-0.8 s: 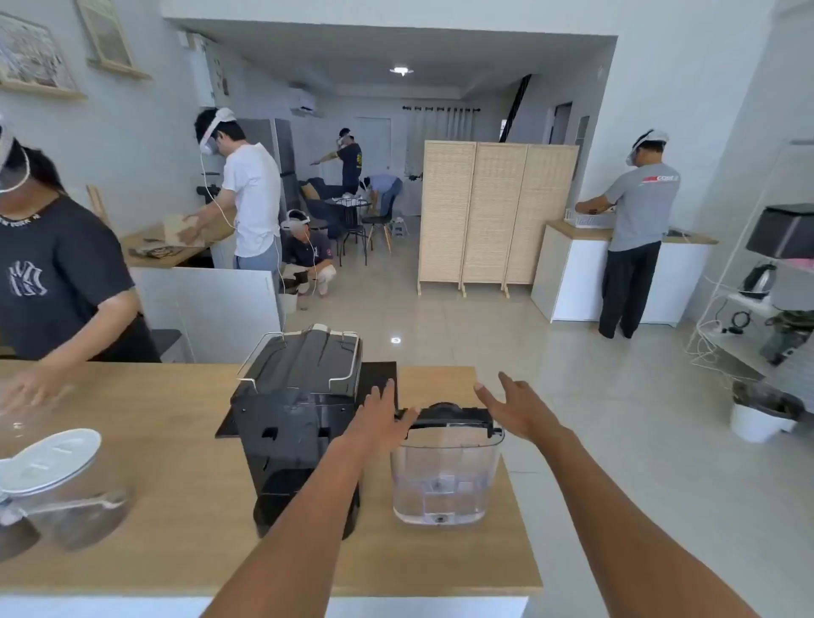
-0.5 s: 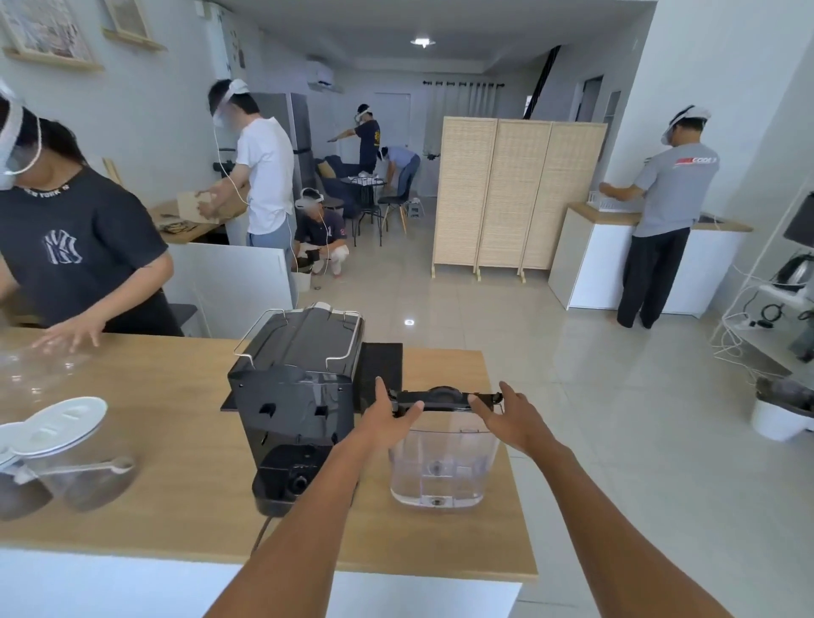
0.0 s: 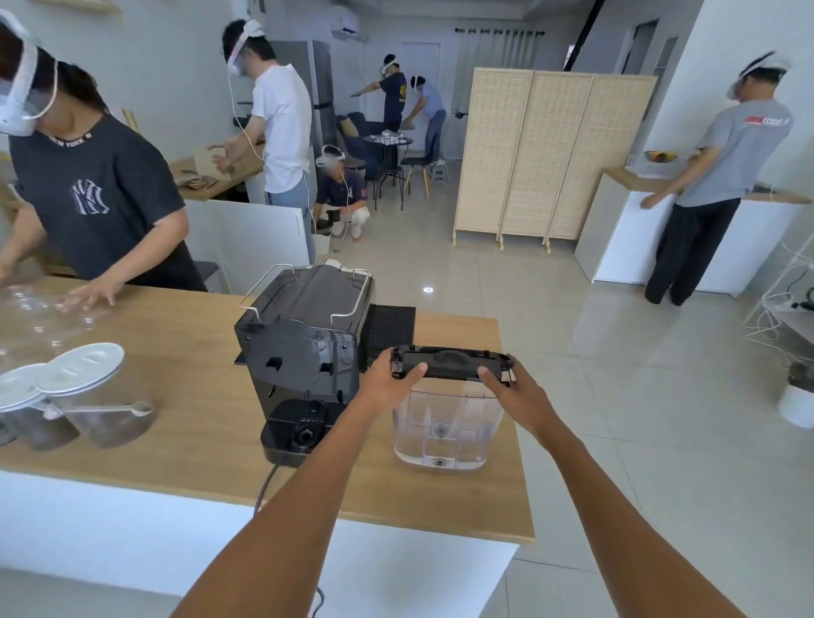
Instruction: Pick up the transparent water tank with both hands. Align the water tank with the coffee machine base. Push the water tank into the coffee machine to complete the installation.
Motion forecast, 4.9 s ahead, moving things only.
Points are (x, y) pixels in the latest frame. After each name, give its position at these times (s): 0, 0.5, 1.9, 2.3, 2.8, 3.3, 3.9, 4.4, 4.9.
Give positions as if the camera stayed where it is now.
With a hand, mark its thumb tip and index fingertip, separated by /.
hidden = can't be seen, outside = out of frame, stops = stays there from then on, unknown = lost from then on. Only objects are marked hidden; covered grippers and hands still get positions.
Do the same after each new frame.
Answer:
transparent water tank with black lid: (446, 409) (447, 408) (445, 410) (447, 409) (447, 409) (445, 411) (373, 403) (290, 380) (282, 383)
left hand: (429, 361)/(406, 358) (427, 363)/(390, 344) (405, 357)/(407, 344) (413, 377)/(397, 343) (418, 384)/(401, 345) (418, 398)/(395, 348) (336, 391)/(307, 333) (251, 368)/(213, 309) (249, 367)/(221, 314)
right hand: (480, 368)/(488, 359) (488, 369)/(507, 342) (494, 363)/(506, 345) (489, 383)/(509, 353) (487, 391)/(506, 356) (471, 411)/(495, 360) (410, 409)/(438, 346) (321, 388)/(355, 327) (305, 379)/(340, 326)

